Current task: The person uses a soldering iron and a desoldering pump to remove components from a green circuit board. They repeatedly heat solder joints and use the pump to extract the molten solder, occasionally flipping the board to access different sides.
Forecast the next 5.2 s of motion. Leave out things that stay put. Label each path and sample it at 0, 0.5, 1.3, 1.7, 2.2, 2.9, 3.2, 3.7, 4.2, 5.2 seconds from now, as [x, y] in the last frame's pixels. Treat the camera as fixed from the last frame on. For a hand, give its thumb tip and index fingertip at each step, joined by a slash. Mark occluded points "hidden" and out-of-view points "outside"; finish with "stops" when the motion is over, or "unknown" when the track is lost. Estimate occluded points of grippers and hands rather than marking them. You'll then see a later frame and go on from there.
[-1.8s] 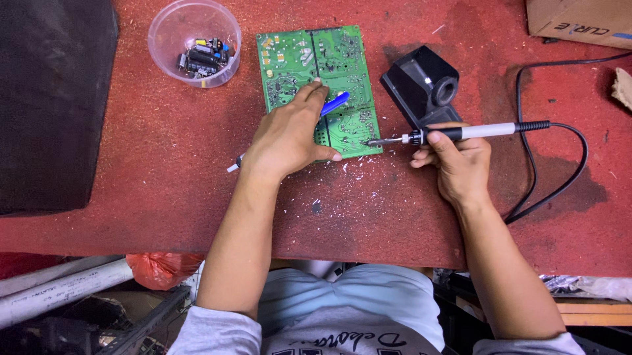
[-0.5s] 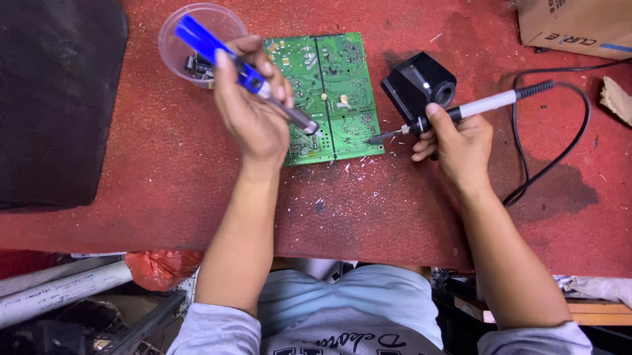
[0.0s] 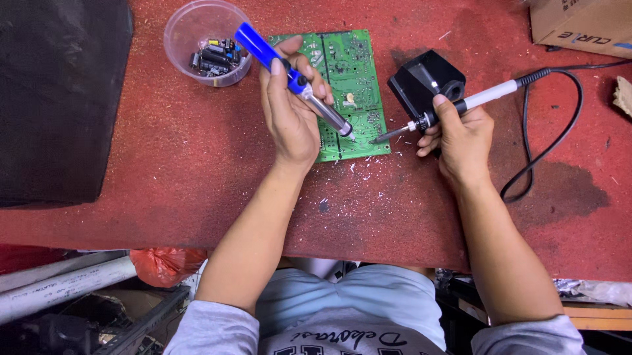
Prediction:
blue and silver desoldering pump: [297, 84] [301, 86] [310, 87] [313, 88] [312, 87] [312, 88] [313, 87] stops
white and black soldering iron: [464, 105] [465, 103] [461, 83] [462, 85] stops
left hand: [276, 66]/[298, 47] [282, 67]/[307, 53] [295, 73]/[313, 53] [299, 73]/[315, 53] [298, 73]/[316, 53] [298, 73]/[316, 53] [300, 74]/[316, 53] [301, 74]/[317, 53] stops
right hand: [440, 99]/[438, 119] [438, 98]/[439, 118] [423, 87]/[433, 100] [427, 88]/[432, 106] [425, 88]/[430, 107] [428, 88]/[431, 107] [428, 88]/[432, 106] [427, 89]/[431, 106] stops

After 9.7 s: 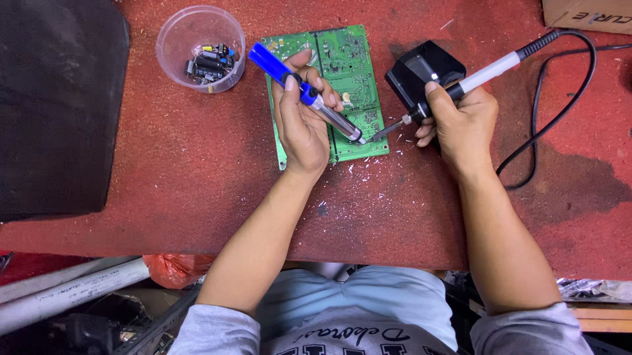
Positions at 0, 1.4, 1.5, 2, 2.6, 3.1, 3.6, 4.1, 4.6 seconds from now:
blue and silver desoldering pump: [307, 94] [289, 83] [288, 83] [293, 84] [298, 85] [299, 85] [324, 87] [370, 101] [288, 83]
white and black soldering iron: [464, 86] [469, 92] [467, 93] [468, 92] [466, 94] [466, 92] [478, 90] [497, 85] [467, 93]
left hand: [291, 80]/[307, 58] [291, 62]/[269, 31] [292, 63]/[269, 33] [296, 67]/[278, 36] [302, 68]/[284, 36] [304, 69]/[286, 38] [341, 79]/[321, 42] [388, 105]/[379, 59] [284, 63]/[273, 34]
right hand: [430, 86]/[434, 106] [429, 91]/[434, 110] [429, 92]/[435, 108] [432, 91]/[438, 107] [429, 94]/[435, 105] [430, 93]/[435, 105] [442, 89]/[443, 102] [458, 81]/[458, 98] [432, 90]/[437, 112]

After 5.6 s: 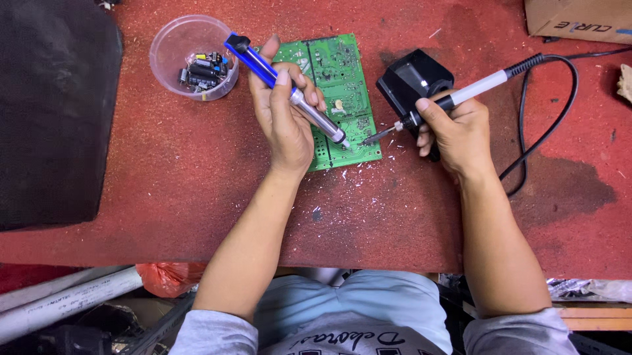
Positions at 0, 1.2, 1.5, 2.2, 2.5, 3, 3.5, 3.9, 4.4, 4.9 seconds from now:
blue and silver desoldering pump: [287, 93] [281, 116] [286, 108] stops
left hand: [283, 73]/[274, 45] [219, 70]/[279, 121] [266, 69]/[271, 34] stops

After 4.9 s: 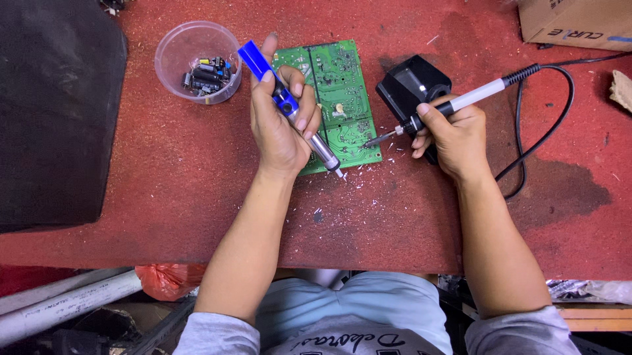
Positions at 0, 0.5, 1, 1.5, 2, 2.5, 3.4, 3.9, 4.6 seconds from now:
left hand: [271, 73]/[273, 40] [270, 73]/[274, 39] [270, 74]/[274, 41] [270, 73]/[273, 40] [269, 73]/[273, 41] [270, 74]/[272, 41] [270, 73]/[274, 41] [268, 74]/[272, 43] [259, 79]/[273, 70]

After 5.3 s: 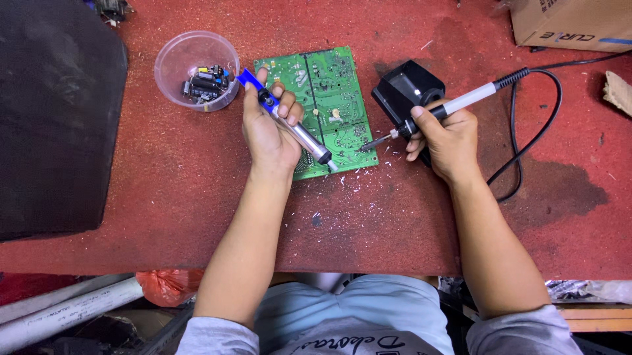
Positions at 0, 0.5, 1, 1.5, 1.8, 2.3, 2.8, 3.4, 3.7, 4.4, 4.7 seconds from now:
blue and silver desoldering pump: [286, 119] [286, 118] [286, 119] [279, 110] [281, 107] [288, 108] stops
white and black soldering iron: [446, 107] [448, 108] [448, 107] [448, 110] [452, 124] [442, 149] [452, 119] [450, 114] stops
left hand: [250, 84]/[266, 72] [250, 82]/[265, 71] [250, 83]/[265, 70] [240, 86]/[248, 64] [274, 95]/[250, 63] [287, 97]/[265, 63] [292, 98]/[271, 64] stops
right hand: [415, 110]/[414, 119] [416, 109]/[415, 118] [415, 109]/[414, 117] [414, 109]/[417, 128] [408, 120]/[417, 137] [398, 138]/[415, 155] [412, 115]/[421, 136] [418, 109]/[422, 132] [418, 109]/[423, 131] [415, 112]/[422, 126] [415, 111]/[422, 126]

